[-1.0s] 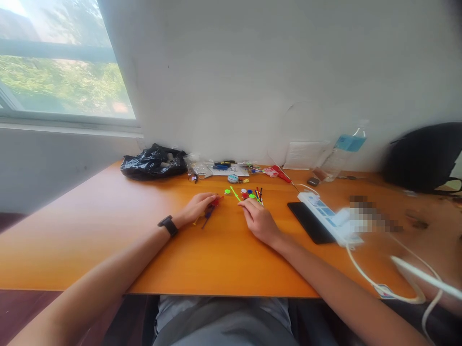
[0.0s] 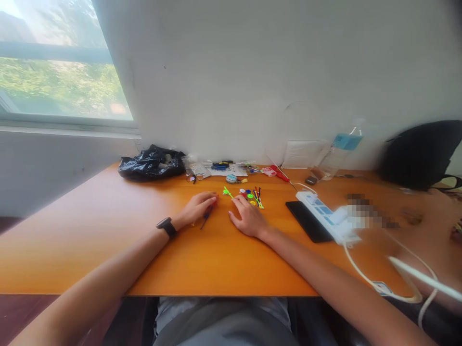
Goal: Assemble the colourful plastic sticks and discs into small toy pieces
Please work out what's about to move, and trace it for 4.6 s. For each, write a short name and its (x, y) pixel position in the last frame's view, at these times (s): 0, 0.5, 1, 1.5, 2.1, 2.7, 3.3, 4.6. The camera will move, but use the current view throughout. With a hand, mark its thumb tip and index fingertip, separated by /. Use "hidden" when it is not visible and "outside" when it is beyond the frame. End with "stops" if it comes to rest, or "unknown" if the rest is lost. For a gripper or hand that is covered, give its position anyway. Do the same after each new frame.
green plastic stick: (232, 197) (232, 198) (234, 208) (232, 223) stops
green plastic disc: (225, 192) (226, 192) (229, 203) (231, 209) (230, 209) (233, 214) hidden (232, 213)
blue stick-and-disc toy: (206, 217) (206, 217) (206, 217) (206, 217) (206, 217) (204, 223) (213, 224) (214, 213)
left hand: (217, 198)/(219, 199) (214, 193)/(218, 198) (215, 193)/(218, 198) (215, 194)/(218, 197) (193, 179)/(208, 190) (211, 211)/(203, 214) (211, 217)/(205, 221) (215, 213)/(209, 217)
right hand: (230, 212)/(229, 203) (230, 213)/(231, 208) (232, 212)/(241, 221) (230, 222)/(248, 229) (233, 214)/(229, 211) (232, 218)/(230, 218) (231, 219)/(230, 221) (230, 216)/(227, 213)

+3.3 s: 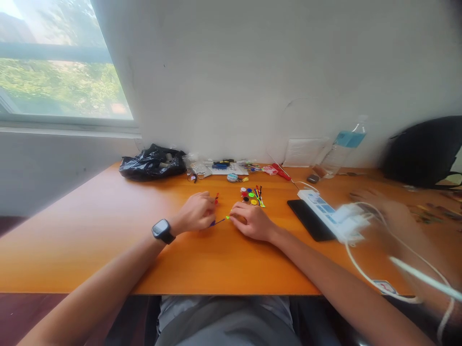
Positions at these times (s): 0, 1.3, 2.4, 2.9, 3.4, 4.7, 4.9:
blue stick-and-disc toy: (214, 223) (215, 212) (212, 217) (209, 214) (207, 210) hidden hidden
left hand: (212, 216)/(206, 220) (216, 212)/(210, 216) (217, 206)/(222, 199) (218, 204)/(222, 196) (207, 185)/(212, 189) (231, 223)/(236, 219) (232, 222)/(234, 220)
right hand: (232, 218)/(231, 220) (231, 215)/(228, 213) (231, 217)/(228, 214) (236, 221)/(242, 222) (236, 214)/(236, 217) (233, 207)/(236, 206) (233, 207)/(236, 206)

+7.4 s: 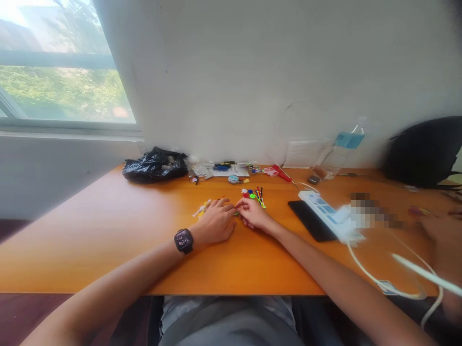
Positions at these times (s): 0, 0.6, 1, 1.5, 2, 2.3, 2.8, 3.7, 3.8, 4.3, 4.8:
left hand: (235, 221)/(235, 219) (235, 221)/(236, 218) (234, 218)/(240, 202) (225, 205)/(232, 197) (225, 205)/(232, 197) (225, 207)/(232, 199) (234, 220)/(237, 215) (237, 225)/(237, 219) (237, 225)/(237, 218) (237, 225)/(242, 214) (236, 223)/(242, 211)
right hand: (236, 208)/(236, 209) (239, 212)/(237, 213) (242, 205)/(242, 203) (255, 204)/(252, 204) (262, 198)/(255, 207) (257, 202)/(253, 206) (251, 207)/(249, 208) (253, 204)/(251, 207) (253, 204)/(251, 207) (245, 215)/(237, 204) (253, 203)/(249, 201)

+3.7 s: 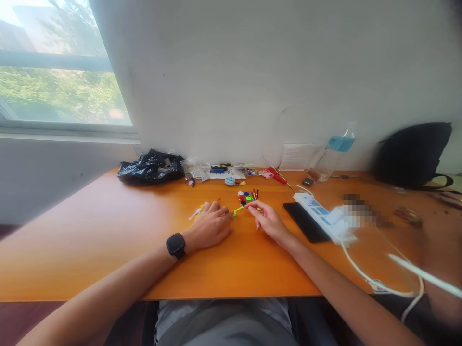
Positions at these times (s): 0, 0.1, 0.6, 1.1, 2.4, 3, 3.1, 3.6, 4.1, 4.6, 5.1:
blue stick-and-disc toy: hidden hidden hidden hidden (205, 214) hidden hidden hidden hidden (228, 220) (227, 220)
yellow stick-and-disc toy: hidden hidden hidden hidden (198, 219) hidden hidden hidden (222, 226) stops
white stick-and-disc toy: (197, 211) (197, 211) (197, 211) (197, 211) hidden hidden hidden hidden (222, 221) (220, 216) (220, 216)
red stick-and-disc toy: hidden hidden hidden hidden (213, 204) hidden hidden hidden hidden (228, 206) (228, 206)
left hand: (233, 228)/(233, 222) (232, 227)/(233, 221) (232, 228)/(237, 217) (232, 225)/(238, 213) (210, 195)/(214, 197) (231, 200)/(233, 200) (234, 199)/(231, 196) (233, 200)/(232, 196) (227, 193)/(224, 191) (193, 174)/(186, 171) (189, 170)/(187, 162)
right hand: (248, 207)/(247, 209) (248, 207)/(246, 209) (240, 218)/(233, 207) (249, 206)/(245, 204) (253, 202)/(246, 204) (226, 232)/(222, 207) (223, 230)/(217, 211) (223, 233)/(219, 210) (217, 237)/(218, 205) (218, 226)/(222, 206) (221, 220)/(223, 206)

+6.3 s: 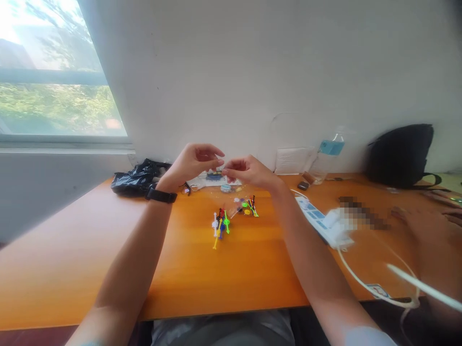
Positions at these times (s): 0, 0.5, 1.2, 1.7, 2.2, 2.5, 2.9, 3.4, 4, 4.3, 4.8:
clear plastic bag: (220, 187) (221, 169) (217, 200) (218, 194) (220, 189) (221, 186) (222, 183) (222, 169) (220, 176) stops
left hand: (225, 162)/(223, 158) (203, 151)/(205, 147) (219, 189)/(217, 191) (220, 182)/(214, 187) (218, 174)/(218, 179) (219, 167)/(217, 172) (220, 165)/(217, 171) (231, 180)/(225, 147) (235, 189)/(242, 164) (230, 183)/(241, 155) (229, 184)/(244, 156)
right hand: (223, 172)/(224, 176) (243, 156)/(246, 156) (235, 188)/(224, 176) (227, 173)/(227, 176) (223, 173)/(226, 167) (225, 172)/(226, 168) (226, 166)/(231, 168) (229, 155)/(235, 159) (231, 154)/(217, 169) (236, 147)/(220, 167) (228, 150)/(217, 168)

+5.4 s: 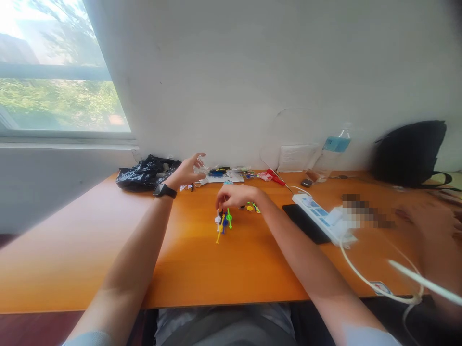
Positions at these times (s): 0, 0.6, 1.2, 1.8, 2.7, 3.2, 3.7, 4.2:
white stick-and-disc toy: (218, 220) (214, 217) (228, 160) (235, 168) (232, 168) (235, 168) (215, 172) (217, 172)
clear plastic bag: (199, 170) (204, 166) (208, 169) (224, 173) (228, 172) (230, 172) (213, 173) (216, 172)
left hand: (204, 175)/(207, 157) (210, 175)/(210, 156) (218, 177)/(216, 159) (232, 179)/(233, 158) (235, 177)/(237, 155) (233, 176)/(236, 154) (221, 176)/(221, 159) (222, 177)/(223, 161)
right hand: (224, 209)/(218, 212) (214, 222)/(213, 219) (230, 159)/(235, 157) (241, 161)/(241, 159) (237, 165)/(235, 162) (240, 160)/(242, 159) (224, 207)/(218, 208) (228, 215)/(221, 214)

